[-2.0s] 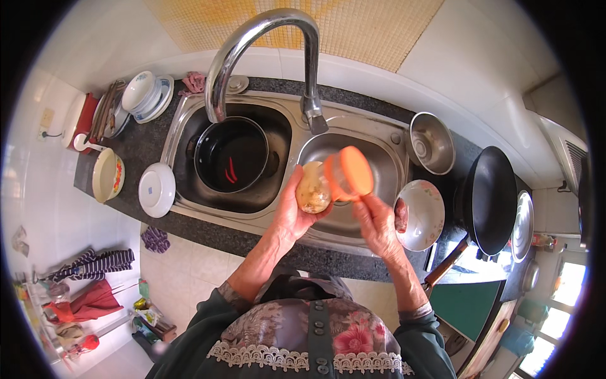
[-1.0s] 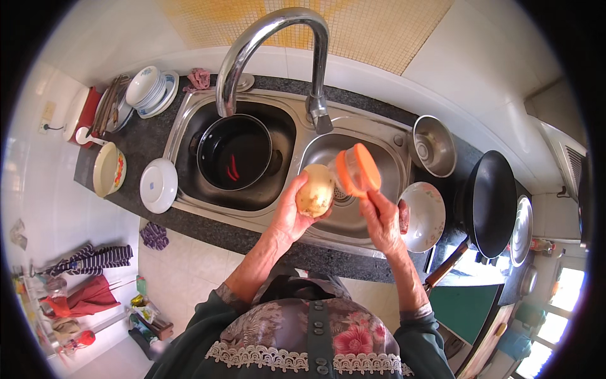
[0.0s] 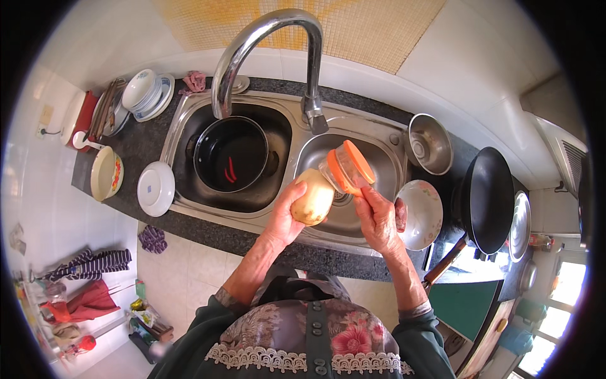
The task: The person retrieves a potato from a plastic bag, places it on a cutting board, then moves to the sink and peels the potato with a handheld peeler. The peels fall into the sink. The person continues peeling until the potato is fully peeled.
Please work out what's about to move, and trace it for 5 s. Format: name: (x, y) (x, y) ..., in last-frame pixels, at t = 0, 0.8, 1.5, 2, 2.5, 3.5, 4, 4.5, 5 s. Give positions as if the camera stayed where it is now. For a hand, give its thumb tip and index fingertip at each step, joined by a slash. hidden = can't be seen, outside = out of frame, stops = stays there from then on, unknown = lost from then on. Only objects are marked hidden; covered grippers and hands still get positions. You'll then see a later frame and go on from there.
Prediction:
pale yellow potato: (312, 197) (314, 199) (301, 184) (305, 189) (307, 192) (318, 202) (310, 198) (308, 197) (321, 201)
orange peeler with peel container: (347, 170) (366, 166) (323, 195) (333, 187) (339, 178) (368, 164) (360, 174) (359, 171) (352, 169)
left hand: (298, 181)/(321, 179) (297, 177)/(330, 178) (289, 171)/(316, 172) (297, 170)/(320, 171) (296, 172)/(322, 176) (302, 193)/(326, 183) (289, 194)/(318, 171) (287, 197)/(318, 173) (320, 210)/(327, 173)
right hand: (357, 200)/(358, 185) (367, 194)/(365, 183) (340, 216)/(342, 203) (348, 210)/(346, 198) (351, 201)/(352, 189) (370, 184)/(366, 178) (369, 185)/(349, 188) (364, 190)/(347, 192) (360, 190)/(343, 195)

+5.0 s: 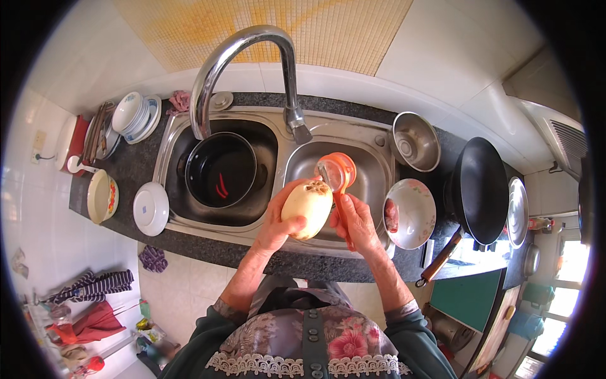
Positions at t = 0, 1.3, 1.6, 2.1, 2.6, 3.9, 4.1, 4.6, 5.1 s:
pale yellow potato: (307, 209) (282, 199) (289, 199) (297, 206) (286, 212) (305, 243) (316, 248) (313, 248) (308, 257)
orange peeler with peel container: (336, 175) (329, 190) (322, 188) (344, 174) (338, 179) (349, 170) (332, 171) (319, 171) (311, 182)
left hand: (305, 219)/(311, 182) (267, 199)/(285, 178) (267, 188)/(294, 180) (274, 191)/(307, 188) (259, 204)/(296, 183) (288, 233)/(312, 225) (303, 243)/(325, 227) (300, 248)/(325, 226) (294, 251)/(323, 237)
right hand: (346, 195)/(330, 202) (341, 205)/(324, 212) (332, 215)/(327, 212) (348, 199)/(341, 195) (352, 198)/(328, 205) (341, 196)/(332, 193) (326, 199)/(329, 198) (317, 203)/(322, 200) (318, 202)/(305, 205)

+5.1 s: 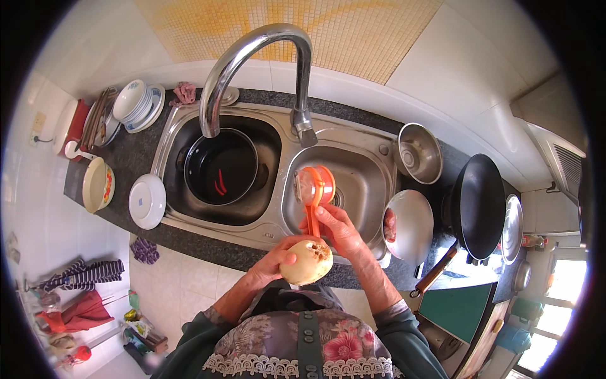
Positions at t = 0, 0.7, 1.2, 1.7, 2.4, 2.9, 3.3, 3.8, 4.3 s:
pale yellow potato: (307, 262) (318, 271) (320, 270) (321, 267) (320, 270) (321, 267) (322, 256) (297, 211) (296, 186)
orange peeler with peel container: (314, 188) (330, 196) (331, 196) (330, 193) (331, 197) (332, 196) (337, 186) (359, 177) (310, 208)
left hand: (295, 257)/(322, 243) (322, 270)/(328, 256) (331, 271)/(328, 255) (334, 270)/(325, 250) (334, 273)/(325, 252) (329, 263)/(328, 251) (319, 247)/(334, 239) (276, 191)/(303, 192) (284, 182)/(308, 182)
right hand: (320, 208)/(306, 210) (342, 208)/(348, 188) (343, 208)/(345, 194) (344, 206)/(349, 200) (354, 195)/(359, 193) (359, 198)/(357, 194) (339, 220)/(322, 218) (357, 207)/(349, 206) (333, 235)/(334, 214)

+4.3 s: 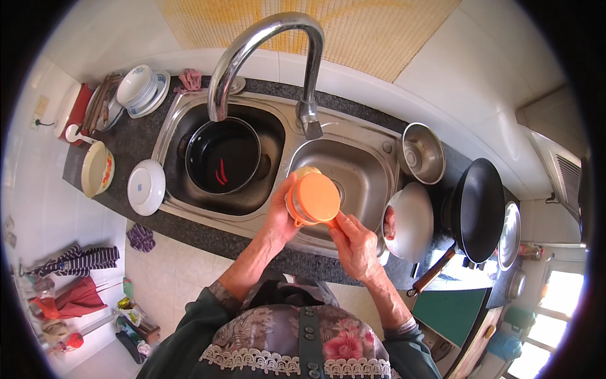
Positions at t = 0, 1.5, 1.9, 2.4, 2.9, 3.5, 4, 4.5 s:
pale yellow potato: (301, 177) (302, 202) (303, 203) (298, 194) (303, 193) (304, 196) (301, 191) (308, 194)
orange peeler with peel container: (313, 200) (341, 177) (346, 170) (332, 187) (344, 173) (339, 172) (330, 182) (347, 161)
left hand: (289, 173)/(313, 174) (291, 185)/(306, 179) (295, 190)/(306, 176) (285, 174)/(304, 173) (293, 174)/(302, 176) (288, 173)/(308, 178) stops
right hand: (336, 229)/(338, 208) (352, 212)/(352, 194) (356, 205)/(356, 189) (345, 221)/(347, 202) (355, 209)/(357, 191) (356, 202)/(356, 186) (345, 211)/(345, 194) (356, 196)/(358, 179)

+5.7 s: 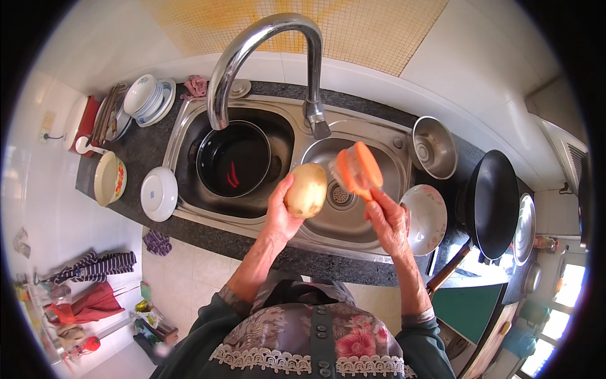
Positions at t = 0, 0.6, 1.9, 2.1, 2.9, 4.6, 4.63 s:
pale yellow potato: (306, 190) (312, 198) (313, 206) (312, 204) (320, 210) (306, 198) (304, 199)
orange peeler with peel container: (356, 171) (359, 162) (350, 169) (359, 168) (356, 176) (338, 176) (336, 178)
left hand: (287, 174)/(310, 172) (293, 178)/(322, 182) (311, 206)/(316, 183) (314, 209)/(315, 180) (321, 220)/(318, 183) (296, 181)/(304, 180) (295, 181)/(304, 180)
right hand: (367, 206)/(366, 189) (370, 196)/(370, 181) (367, 205)/(368, 187) (369, 205)/(371, 187) (369, 206)/(370, 191) (354, 209)/(354, 190) (353, 208)/(354, 190)

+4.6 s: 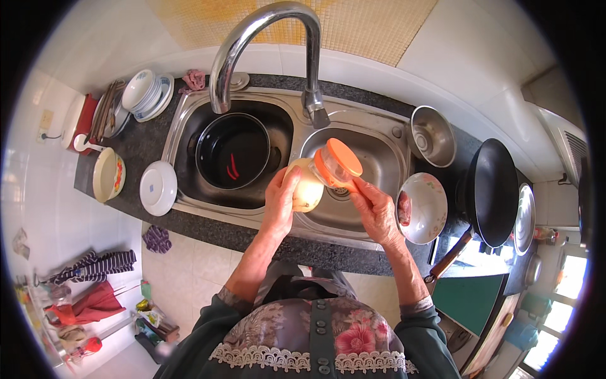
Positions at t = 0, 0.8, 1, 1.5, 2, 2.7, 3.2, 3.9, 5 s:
pale yellow potato: (305, 186) (303, 183) (302, 179) (317, 187) (308, 183) (312, 193) (319, 191) (308, 183) (309, 188)
orange peeler with peel container: (336, 165) (352, 164) (330, 191) (357, 151) (342, 157) (346, 156) (352, 158) (349, 169) (352, 160)
left hand: (295, 168)/(304, 168) (279, 163)/(310, 164) (280, 164)/(313, 166) (298, 170)/(327, 175) (294, 170)/(318, 174) (304, 187)/(319, 171) (313, 194)/(317, 168) (293, 168)/(314, 165) (284, 172)/(315, 168)
right hand: (354, 194)/(354, 176) (363, 197)/(364, 180) (351, 214)/(349, 200) (367, 183)/(370, 167) (358, 190)/(356, 175) (364, 187)/(366, 169) (365, 191)/(365, 177) (362, 200)/(358, 185) (362, 191)/(360, 175)

